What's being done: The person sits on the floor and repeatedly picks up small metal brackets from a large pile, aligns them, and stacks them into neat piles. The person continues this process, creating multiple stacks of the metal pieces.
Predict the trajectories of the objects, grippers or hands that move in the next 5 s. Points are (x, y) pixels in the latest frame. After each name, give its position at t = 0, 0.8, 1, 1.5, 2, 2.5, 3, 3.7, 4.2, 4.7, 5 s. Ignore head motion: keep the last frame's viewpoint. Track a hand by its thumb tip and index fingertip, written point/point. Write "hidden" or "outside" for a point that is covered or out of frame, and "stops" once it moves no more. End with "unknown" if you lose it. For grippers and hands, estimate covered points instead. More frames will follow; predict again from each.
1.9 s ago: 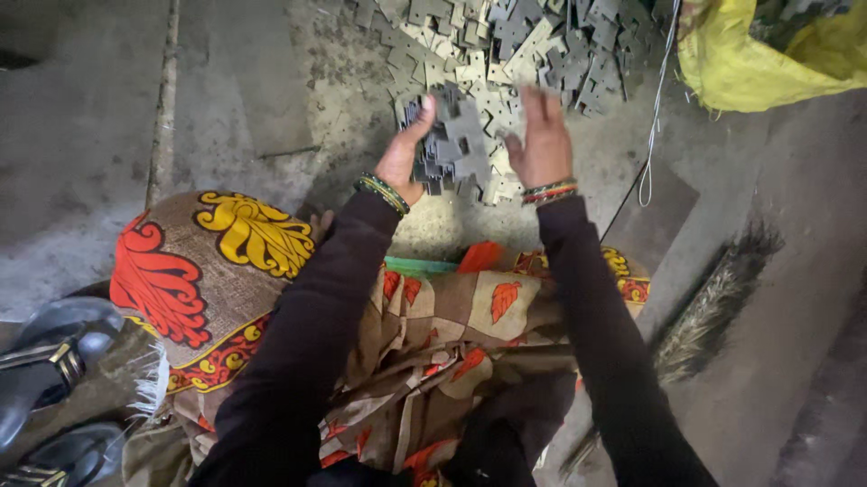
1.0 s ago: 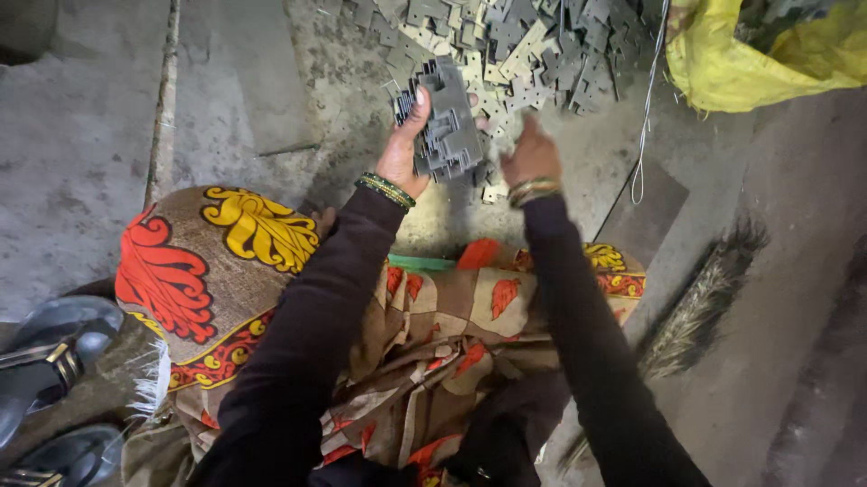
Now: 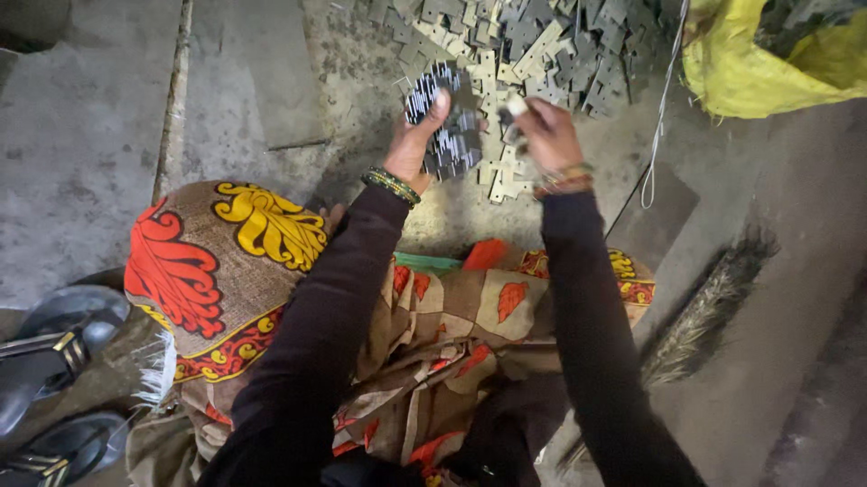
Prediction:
stack of metal brackets: (444, 119) (431, 104) (430, 109) (472, 119) (473, 129) (432, 98) (336, 87) (290, 80) (356, 95) (351, 89) (256, 81)
left hand: (443, 99)/(455, 87) (408, 80)/(432, 73) (394, 76)/(440, 72) (427, 81)/(461, 75) (450, 99)/(470, 101) (386, 76)/(421, 59) (301, 67)/(343, 40) (295, 64)/(330, 40) (316, 68)/(348, 45) (340, 65)/(359, 44) (281, 68)/(289, 60)
right hand: (514, 124)/(516, 107) (496, 177)/(502, 152) (549, 159)/(557, 144) (539, 180)/(523, 162) (543, 145)/(540, 125) (535, 186)/(532, 163) (475, 169)/(492, 149) (434, 177)/(419, 151) (463, 191)/(473, 162) (619, 36)/outside (316, 114)/(319, 38)

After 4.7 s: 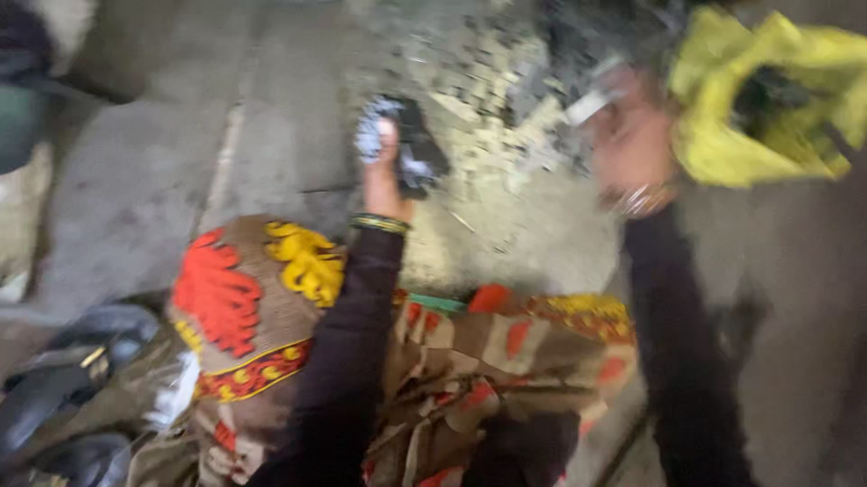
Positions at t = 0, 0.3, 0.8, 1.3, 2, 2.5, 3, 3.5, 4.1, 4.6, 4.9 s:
stack of metal brackets: (402, 143) (344, 136) (292, 132) (302, 128) (300, 121) (291, 37) (295, 30) (298, 23) stops
stack of metal brackets: hidden hidden hidden hidden hidden hidden hidden hidden hidden (438, 67) (325, 84)
left hand: (385, 128)/(400, 114) (335, 129)/(339, 124) (287, 153)/(187, 86) (321, 173)/(293, 122) (330, 167)/(297, 112) (339, 164)/(268, 80) (340, 163)/(281, 80) (286, 131)/(240, 52) (336, 79)/(328, 66) (325, 67)/(327, 64) (330, 68)/(339, 61)
right hand: (607, 118)/(607, 89) (358, 165)/(369, 108) (325, 158)/(314, 114) (325, 154)/(341, 91) (328, 162)/(347, 106) (337, 67)/(337, 13) unknown

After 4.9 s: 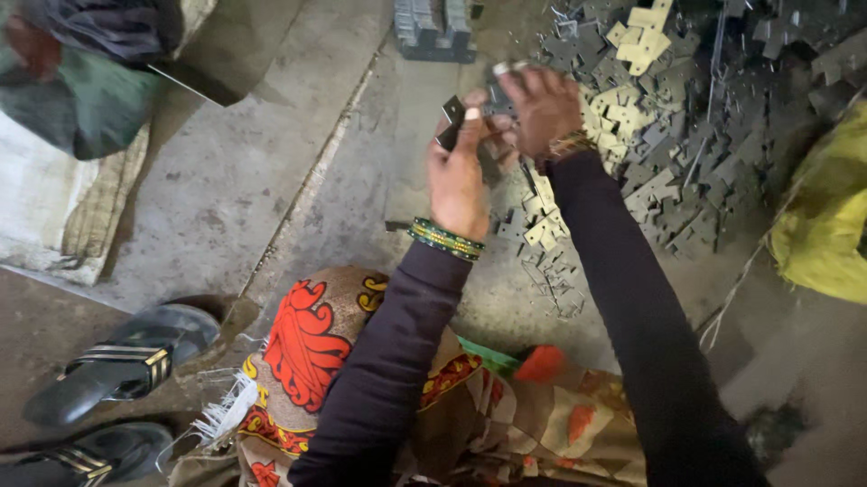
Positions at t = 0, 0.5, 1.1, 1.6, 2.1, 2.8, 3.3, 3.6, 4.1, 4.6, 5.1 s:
stack of metal brackets: (457, 124) (493, 153) (497, 143) (477, 122) (455, 119) (455, 134) (437, 130) (443, 115) (527, 151) (525, 266) (528, 279)
left hand: (472, 111)/(478, 97) (460, 108)/(492, 112) (491, 106)/(523, 116) (492, 107)/(503, 116) (467, 105)/(481, 113) (450, 95)/(471, 114) (428, 90)/(450, 98) (441, 90)/(459, 89) (540, 151)/(512, 141) (549, 248)/(547, 245) (530, 239)/(549, 248)
right hand: (511, 111)/(510, 64) (548, 133)/(548, 105) (598, 134)/(592, 107) (592, 135)/(601, 121) (567, 150)/(577, 124) (555, 65)/(567, 61) (519, 67)/(538, 43) (491, 97)/(504, 61) (549, 213)/(564, 198) (594, 289)/(606, 262) (580, 266)/(579, 241)

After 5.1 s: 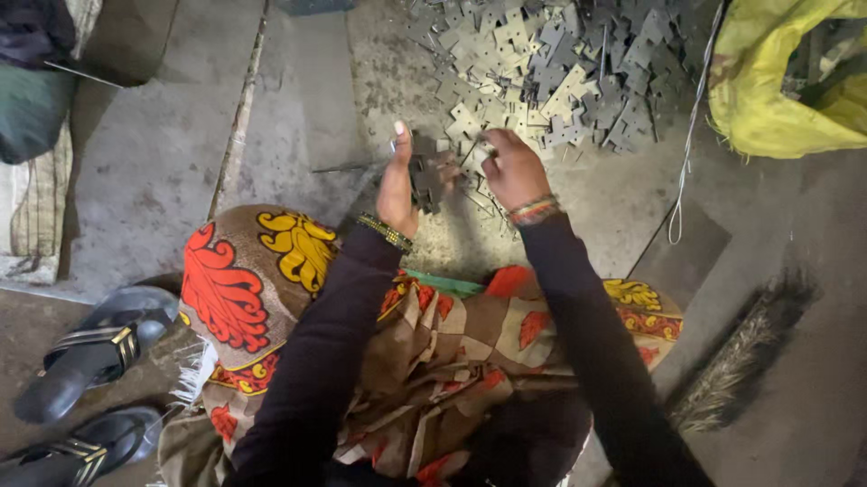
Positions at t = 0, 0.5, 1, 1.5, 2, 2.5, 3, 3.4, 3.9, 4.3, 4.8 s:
stack of metal brackets: (419, 173) (399, 153) (387, 146) (407, 154) (414, 155) (415, 163) (420, 171) (420, 170) (428, 176) (438, 185) (417, 171)
left hand: (400, 129)/(436, 142) (383, 120)/(416, 128) (374, 113)/(403, 124) (397, 121)/(423, 126) (398, 119)/(424, 134) (397, 122)/(422, 135) (412, 132)/(432, 149) (411, 127)/(429, 144) (441, 147)/(439, 162) (441, 139)/(458, 169) (408, 122)/(436, 141)
right hand: (492, 165)/(485, 142) (506, 124)/(512, 120) (489, 104)/(509, 91) (456, 184)/(469, 159) (489, 132)/(497, 109) (699, 159)/(710, 149) (501, 213)/(520, 193) (697, 162)/(726, 158) (504, 203)/(519, 186) (499, 180)/(490, 146) (487, 155)/(493, 135)

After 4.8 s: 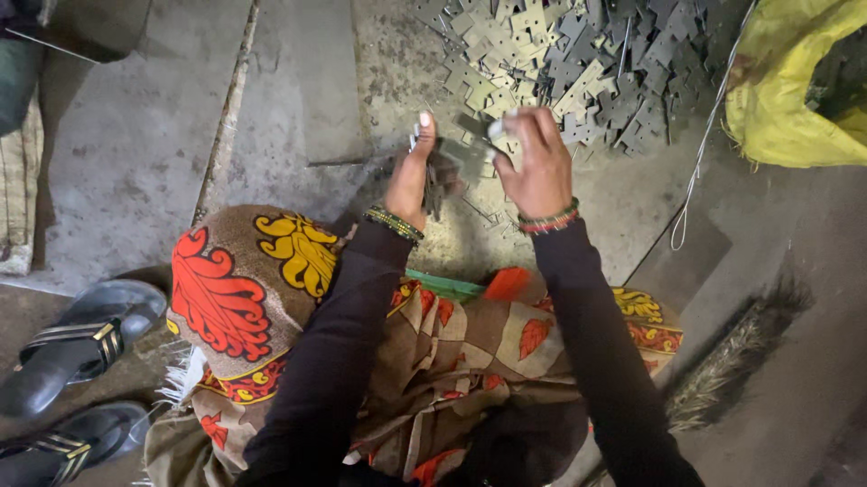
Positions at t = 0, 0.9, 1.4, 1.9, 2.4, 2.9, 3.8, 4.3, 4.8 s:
stack of metal brackets: (431, 170) (429, 139) (444, 146) (443, 144) (402, 137) (401, 129) (400, 116) (394, 120) (420, 127)
left hand: (425, 118)/(452, 138) (432, 108)/(445, 114) (422, 105)/(461, 121) (430, 108)/(460, 116) (407, 107)/(415, 107) (403, 99)/(408, 97) (385, 97)/(406, 89) (379, 93)/(396, 85) (410, 96)/(434, 92)
right hand: (504, 155)/(512, 134) (512, 177)/(523, 158) (512, 171)/(530, 147) (498, 135)/(517, 124) (469, 131)/(472, 123) (491, 166)/(479, 130) (461, 79)/(466, 32) (476, 116)/(482, 91) (531, 148)/(538, 127)

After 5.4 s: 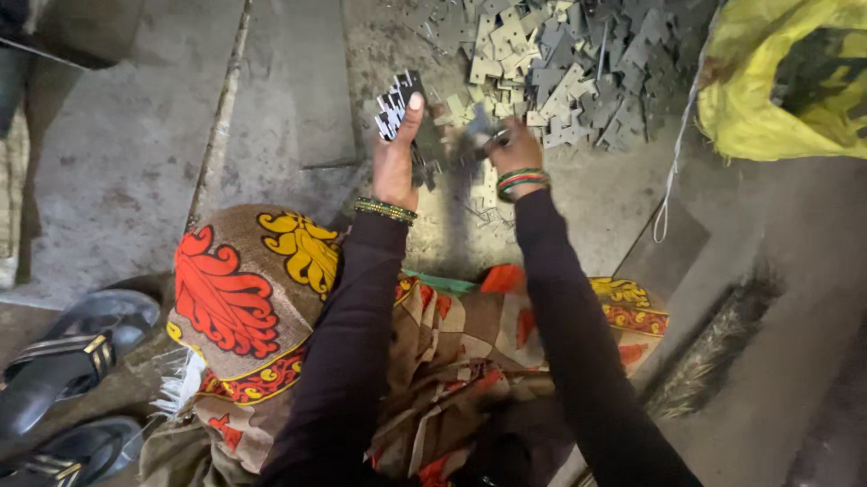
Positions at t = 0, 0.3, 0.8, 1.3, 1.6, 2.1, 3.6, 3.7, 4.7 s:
stack of metal brackets: (409, 127) (429, 132) (442, 140) (476, 171) (476, 168) (473, 169) (477, 166) (476, 167) (482, 143)
left hand: (416, 107)/(427, 103) (414, 108)/(439, 105) (446, 123)/(449, 113) (467, 142)/(489, 142) (449, 135)/(493, 138) (479, 145)/(485, 140) (474, 145)/(485, 140) (473, 143)/(483, 140) (467, 130)/(487, 120)
right hand: (482, 141)/(493, 128) (490, 155)/(501, 146) (530, 169)/(537, 165) (586, 118)/(606, 111) (552, 172)/(561, 137) (564, 163)/(578, 156) (560, 170)/(557, 164) (554, 158)/(548, 145) (576, 96)/(567, 65)

